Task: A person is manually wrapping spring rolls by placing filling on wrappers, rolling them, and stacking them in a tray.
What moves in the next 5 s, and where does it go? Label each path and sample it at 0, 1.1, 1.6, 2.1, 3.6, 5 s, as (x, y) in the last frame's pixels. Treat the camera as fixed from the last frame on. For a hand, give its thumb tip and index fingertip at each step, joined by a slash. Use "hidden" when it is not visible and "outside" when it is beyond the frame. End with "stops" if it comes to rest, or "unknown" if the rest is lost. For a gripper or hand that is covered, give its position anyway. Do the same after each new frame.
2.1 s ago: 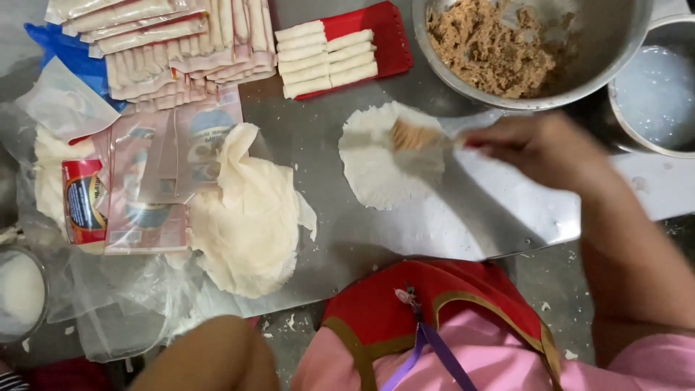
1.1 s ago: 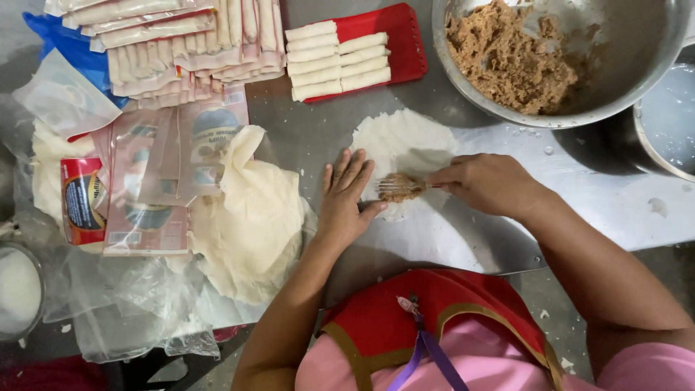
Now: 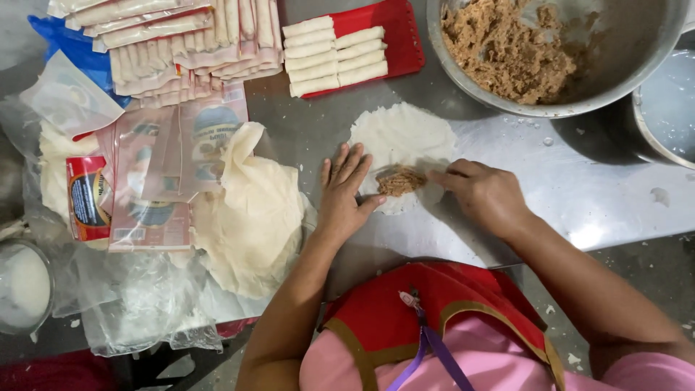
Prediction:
fork with red handle: (426, 177) (549, 41) stops
spring roll wrapper: (402, 156) (405, 142) (402, 151) (401, 158) (400, 162) (396, 155)
left hand: (387, 199)/(371, 157) (383, 155)/(388, 148) (378, 191)/(385, 183) (401, 193)/(409, 186) (394, 202)/(394, 168) (390, 169)/(389, 168)
right hand: (450, 179)/(434, 179) (430, 162)/(429, 154) (422, 185)/(423, 180) (426, 196)/(427, 186) (620, 156)/(650, 141) (413, 174)/(417, 159)

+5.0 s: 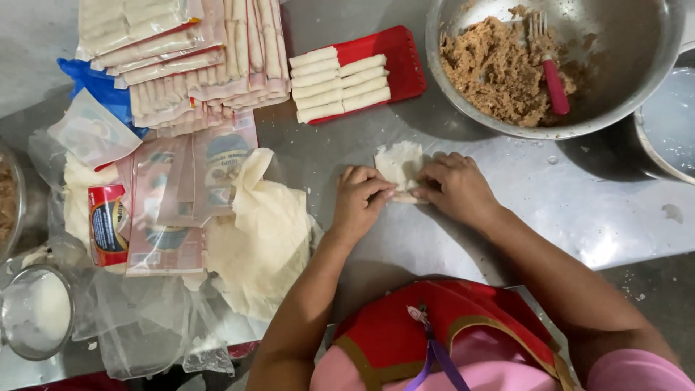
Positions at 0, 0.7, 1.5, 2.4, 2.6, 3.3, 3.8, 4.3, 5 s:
spring roll wrapper: (401, 176) (400, 169) (399, 168) (408, 150) (395, 146) (392, 147) (386, 145) (360, 80) (363, 77)
left hand: (395, 190)/(394, 189) (390, 170)/(391, 173) (392, 168)/(394, 166) (416, 168)/(400, 126) (380, 141)/(376, 110) (389, 151)/(385, 137) (373, 148)/(371, 134) (333, 129)/(322, 110) (339, 130)/(324, 106)
right hand: (418, 193)/(422, 179) (409, 171)/(414, 167) (407, 167)/(410, 163) (428, 144)/(410, 137) (430, 148)/(411, 122) (397, 157)/(395, 135) (397, 150)/(394, 138) (372, 85)/(368, 74) (373, 58)/(361, 43)

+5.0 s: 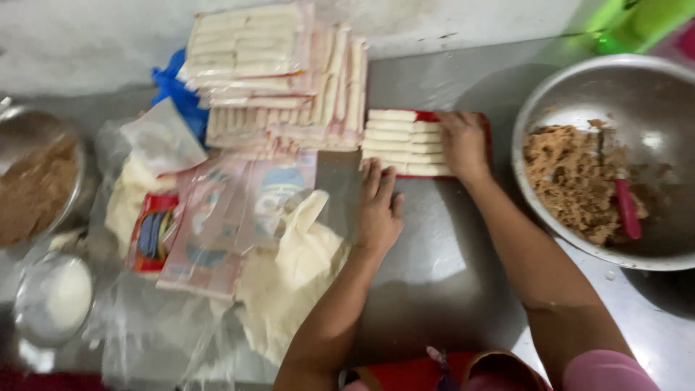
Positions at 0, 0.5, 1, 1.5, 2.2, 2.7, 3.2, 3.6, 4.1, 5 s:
spring roll wrapper: hidden (311, 222) (428, 278) (453, 231) (426, 253) (427, 250) (427, 251) (428, 250) (428, 253) (429, 274)
thin pale wrapper sheet: hidden (310, 226) (432, 288) (456, 238) (428, 258) (429, 255) (429, 255) (430, 254) (432, 258) (433, 279)
left hand: (400, 192)/(393, 168) (317, 217)/(304, 204) (409, 289)/(403, 255) (447, 305)/(435, 262) (373, 270)/(373, 262) (378, 272)/(378, 262) (397, 280)/(390, 256) (406, 282)/(394, 249) (414, 289)/(420, 291) (425, 276)/(427, 273)
right hand: (444, 129)/(436, 114) (443, 251)/(434, 241) (457, 283)/(460, 279) (446, 272)/(448, 223) (406, 297)/(401, 274) (405, 296)/(403, 289) (416, 281)/(410, 283) (434, 268)/(428, 270) (435, 273)/(437, 267) (431, 283)/(433, 252)

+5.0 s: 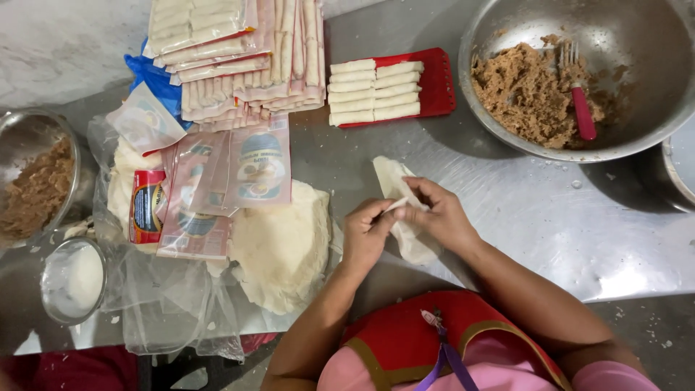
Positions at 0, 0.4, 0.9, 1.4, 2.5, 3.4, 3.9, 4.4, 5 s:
fork with red handle: (577, 90) (577, 90) (577, 90) (577, 90) (577, 90) (579, 90) (584, 89) (569, 112) (443, 211)
spring roll wrapper: (405, 210) (406, 214) (406, 216) (409, 212) (441, 200) (417, 178) stops
thin pale wrapper sheet: (405, 210) (406, 214) (406, 216) (401, 215) (276, 220) (280, 229) stops
left hand: (394, 205)/(396, 203) (396, 214)/(377, 180) (392, 208)/(392, 202) (379, 190)/(379, 191) (259, 193)/(218, 181) (411, 248)/(417, 220) (413, 248)/(417, 222) (411, 240)/(412, 223) (402, 227)/(408, 226)
right hand: (399, 210)/(400, 183) (399, 208)/(393, 205) (398, 213)/(399, 192) (432, 183)/(425, 187) (463, 189)/(448, 175) (554, 128)/(546, 127) (585, 104)/(594, 100) (597, 113)/(571, 118) (462, 218)/(441, 206)

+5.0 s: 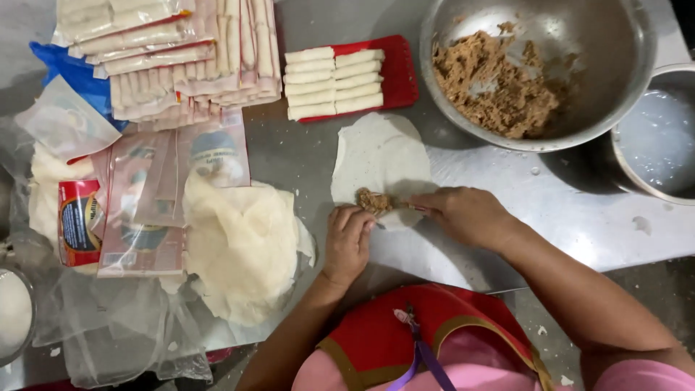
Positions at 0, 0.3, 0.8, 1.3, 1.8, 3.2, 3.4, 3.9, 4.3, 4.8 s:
fork with red handle: (410, 203) (430, 192) (413, 196) (540, 80) stops
spring roll wrapper: (381, 168) (381, 168) (381, 168) (382, 162) (380, 158) (386, 178) (381, 184) (391, 195) (396, 198) (392, 201)
left hand: (370, 222)/(376, 220) (377, 225)/(378, 223) (374, 227)/(379, 225) (374, 209)/(377, 206) (383, 202)/(385, 197) (393, 224)/(402, 210) (355, 226)/(356, 218) (388, 231)/(401, 227) (385, 237)/(399, 223) (386, 245)/(395, 226)
right hand: (430, 209)/(409, 198) (464, 199)/(443, 193) (436, 200)/(419, 194) (554, 111)/(561, 93) (398, 196)/(401, 197) (410, 217)/(412, 206) (402, 222)/(400, 214) (402, 240)/(398, 228) (594, 179)/(627, 146) (554, 188)/(578, 159)

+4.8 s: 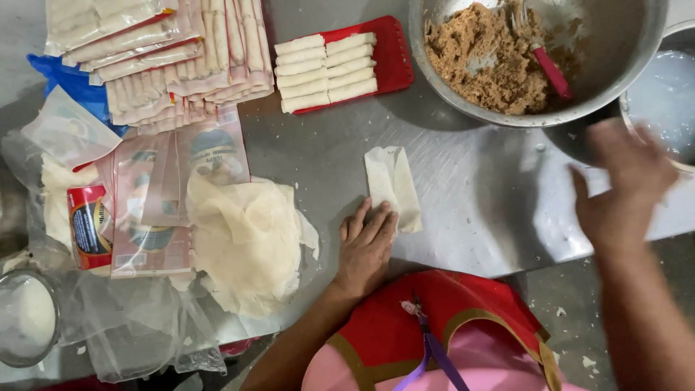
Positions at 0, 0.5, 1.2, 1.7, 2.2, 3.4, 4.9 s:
spring roll wrapper: (351, 66) (351, 66) (351, 66) (351, 66) (351, 66) (351, 66) (376, 188)
spring roll wrapper: (394, 189) (388, 196) (388, 180) (390, 177) (387, 174) (398, 148) (402, 132)
red plastic tray: (347, 64) (347, 64) (347, 64) (347, 64) (347, 64) (347, 64) (375, 186)
left hand: (390, 233)/(397, 213) (393, 238)/(392, 209) (393, 215)/(394, 210) (385, 182)/(387, 177) (387, 192)/(390, 187) (397, 170)/(391, 140) (363, 160)/(378, 156)
right hand: (561, 164)/(585, 131) (382, 184)/(376, 149) (399, 206)/(402, 184) (400, 178)/(406, 172) (396, 192)/(403, 184) (415, 134)/(398, 139) (412, 144)/(415, 130)

